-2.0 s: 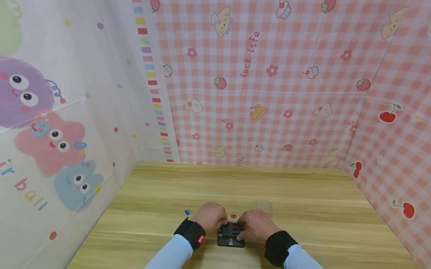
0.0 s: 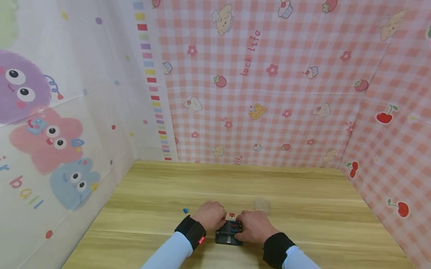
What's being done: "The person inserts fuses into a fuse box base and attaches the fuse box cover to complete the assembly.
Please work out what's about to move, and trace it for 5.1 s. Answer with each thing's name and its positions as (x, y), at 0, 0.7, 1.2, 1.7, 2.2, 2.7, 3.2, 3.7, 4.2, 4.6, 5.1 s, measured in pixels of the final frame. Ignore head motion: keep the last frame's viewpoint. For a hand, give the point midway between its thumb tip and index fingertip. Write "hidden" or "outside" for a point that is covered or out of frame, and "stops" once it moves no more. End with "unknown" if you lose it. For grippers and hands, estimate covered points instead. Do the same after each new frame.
left hand: (222, 218) (220, 218) (211, 205) (199, 197) (191, 200) (186, 208) stops

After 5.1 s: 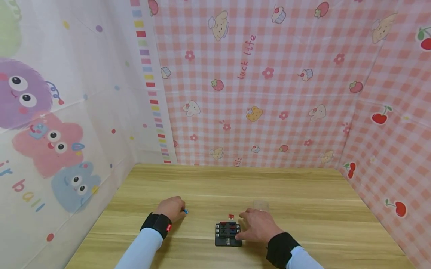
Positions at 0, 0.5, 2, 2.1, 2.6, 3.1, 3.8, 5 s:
blue blade fuse: (186, 212) (186, 212) (192, 206) (193, 206) (198, 202) (195, 205) (195, 204) (202, 203)
left hand: (185, 211) (186, 209) (192, 205) (192, 204) (197, 201) (194, 203) (196, 203) (202, 202)

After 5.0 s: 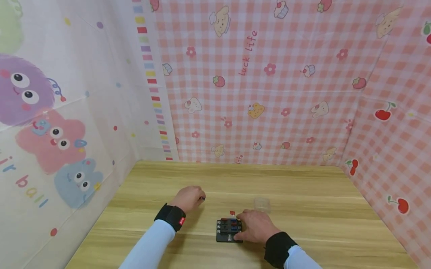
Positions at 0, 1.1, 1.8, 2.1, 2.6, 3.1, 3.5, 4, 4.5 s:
blue blade fuse: (203, 199) (219, 202) (225, 211) (226, 216) (225, 222) (225, 224) (225, 225) (225, 224) hidden
left hand: (203, 197) (218, 200) (223, 209) (224, 214) (223, 218) stops

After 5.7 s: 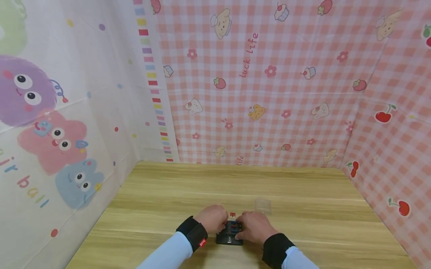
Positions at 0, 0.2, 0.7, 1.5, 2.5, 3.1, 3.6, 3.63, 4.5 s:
left hand: (223, 221) (223, 221) (223, 212) (225, 209) (232, 213) (232, 213) (232, 212) (232, 212) (228, 211)

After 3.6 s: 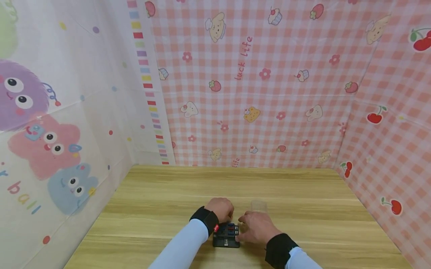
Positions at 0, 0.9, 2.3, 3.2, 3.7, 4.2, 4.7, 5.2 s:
red blade fuse: hidden hidden (220, 207) (219, 215) (220, 222) (220, 228) (222, 232) (222, 233)
left hand: (228, 214) (225, 213) (218, 206) (218, 214) (219, 219) (219, 225) (221, 228) (220, 229)

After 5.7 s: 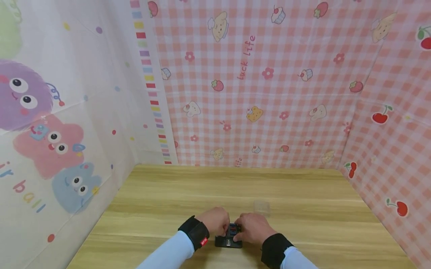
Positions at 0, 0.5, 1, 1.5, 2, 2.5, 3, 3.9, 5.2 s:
clear plastic fuse box cover: (261, 208) (261, 208) (261, 208) (261, 208) (261, 208) (261, 208) (260, 208) (259, 209) (241, 211)
left hand: (222, 229) (222, 230) (222, 230) (220, 228) (216, 216) (206, 209) (201, 211) (201, 214) (211, 221)
right hand: (234, 228) (233, 228) (233, 228) (233, 228) (233, 224) (247, 210) (259, 205) (259, 206) (240, 209)

